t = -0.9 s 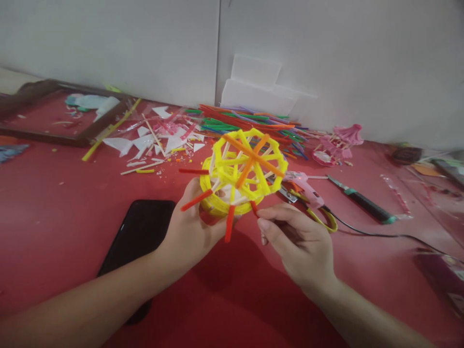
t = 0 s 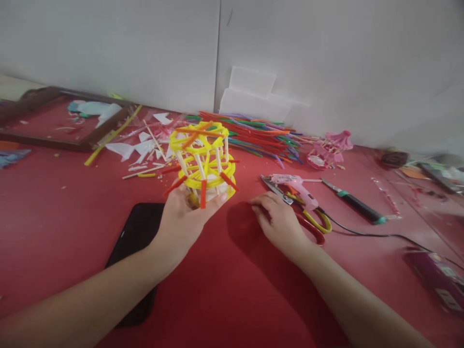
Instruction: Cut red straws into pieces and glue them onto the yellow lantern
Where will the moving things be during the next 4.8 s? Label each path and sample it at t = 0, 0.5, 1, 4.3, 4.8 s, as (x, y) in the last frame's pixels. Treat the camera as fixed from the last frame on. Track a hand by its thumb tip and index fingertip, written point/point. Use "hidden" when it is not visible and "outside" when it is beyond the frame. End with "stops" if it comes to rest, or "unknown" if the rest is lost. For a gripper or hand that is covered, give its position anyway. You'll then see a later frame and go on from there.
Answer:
yellow straw lantern: (204, 162) (204, 164) (225, 170) (235, 169) (233, 168)
pink hot glue gun: (295, 185) (295, 185) (295, 185) (311, 210) (313, 210)
short red straw piece: (228, 180) (229, 181) (246, 200) (227, 212) (226, 211)
short red straw piece: hidden (262, 201) (261, 197) (251, 236) (251, 236)
left hand: (227, 192)/(224, 188) (226, 192)/(223, 196) (235, 207)/(224, 199) (223, 202)/(211, 176) (226, 204)/(212, 175)
right hand: (256, 206)/(248, 206) (261, 203)/(256, 197) (262, 206)/(263, 213) (296, 218)/(302, 227) (299, 216)/(308, 228)

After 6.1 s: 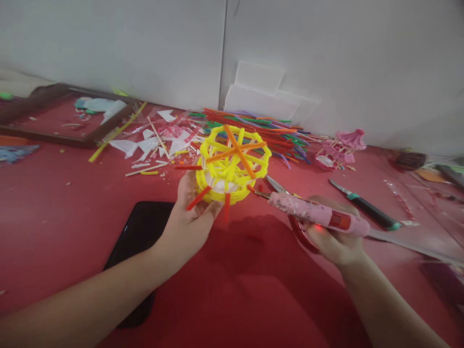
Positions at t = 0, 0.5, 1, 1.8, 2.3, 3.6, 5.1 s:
yellow straw lantern: (231, 164) (237, 167) (236, 166) (230, 164) (226, 161) (247, 177) (249, 180)
pink hot glue gun: (318, 214) (318, 213) (318, 213) (318, 212) hidden (309, 187) (309, 187)
short red straw piece: (226, 208) (229, 211) (229, 211) (226, 207) (225, 205) (236, 220) (238, 222)
short red straw piece: (254, 239) (254, 239) (254, 239) (254, 239) (254, 239) (273, 206) (266, 208)
left hand: (225, 201)/(207, 173) (224, 201)/(211, 174) (223, 199)/(210, 175) (221, 200)/(207, 173) (218, 197)/(202, 171) (232, 211)/(222, 184) (232, 212)/(225, 183)

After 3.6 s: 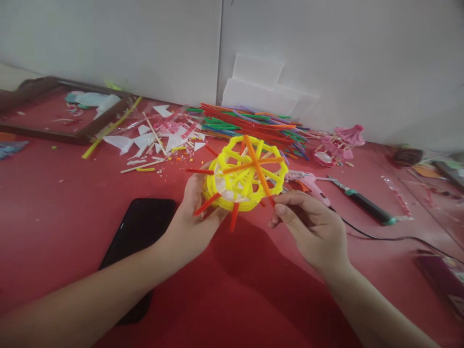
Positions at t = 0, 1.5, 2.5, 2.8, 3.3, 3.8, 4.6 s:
short red straw piece: (234, 217) (236, 218) (235, 217) (234, 217) (235, 216) (237, 222) (236, 227)
short red straw piece: (272, 202) (264, 205) (264, 204) (264, 202) (265, 202) (272, 208) (274, 217)
left hand: (231, 207)/(220, 180) (231, 209)/(223, 180) (232, 208)/(219, 176) (234, 207)/(219, 176) (233, 205)/(220, 179) (235, 207)/(221, 176) (240, 212)/(229, 174)
right hand: (278, 206)/(275, 206) (277, 212)/(266, 208) (277, 216)/(267, 211) (278, 214)/(268, 215) (278, 217)/(271, 211) (278, 214)/(278, 207) (275, 212)/(284, 212)

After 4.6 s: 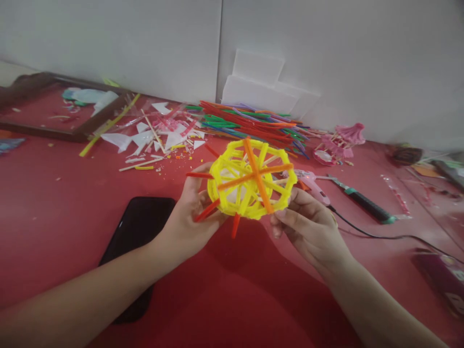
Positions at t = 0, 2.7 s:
yellow straw lantern: (250, 179) (238, 168)
pink hot glue gun: (310, 182) (320, 210)
short red straw piece: (236, 226) (200, 190)
short red straw piece: (274, 216) (236, 209)
left hand: (240, 211)/(229, 172) (213, 184)/(209, 168)
right hand: (275, 211)/(284, 211) (307, 220)/(302, 218)

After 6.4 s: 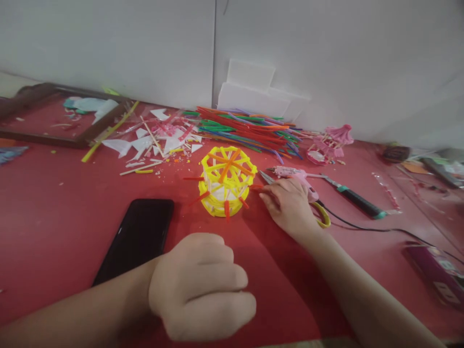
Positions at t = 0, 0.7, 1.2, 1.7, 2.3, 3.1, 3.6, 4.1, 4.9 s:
short red straw piece: (261, 191) (250, 247) (247, 246) (248, 248) (249, 235) (254, 223) (248, 205) stops
right hand: (263, 194)/(262, 193) (258, 248)/(253, 253) (254, 256)/(247, 254) (262, 254)/(250, 263) (255, 244)/(261, 243) (263, 227)/(266, 230) (256, 214)/(260, 221) (257, 214)/(259, 222) (255, 213)/(255, 221)

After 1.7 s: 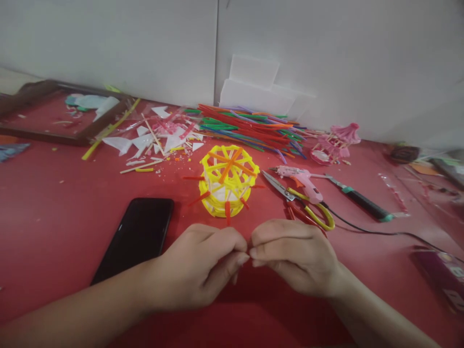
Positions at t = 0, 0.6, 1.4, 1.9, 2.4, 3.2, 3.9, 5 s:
short red straw piece: (249, 252) (251, 239) (255, 225) (250, 206) stops
left hand: (239, 257)/(242, 268) (250, 251)/(247, 240) (233, 234)/(225, 244) (222, 217)/(224, 222) (215, 209)/(224, 210) (215, 211)/(223, 209) (227, 220)/(232, 216) (238, 243)/(244, 250)
right hand: (264, 258)/(250, 268) (257, 248)/(263, 247) (265, 230)/(269, 234) (258, 215)/(262, 223) (259, 216)/(260, 224) (257, 215)/(257, 223) (252, 222)/(258, 220) (267, 229)/(261, 235)

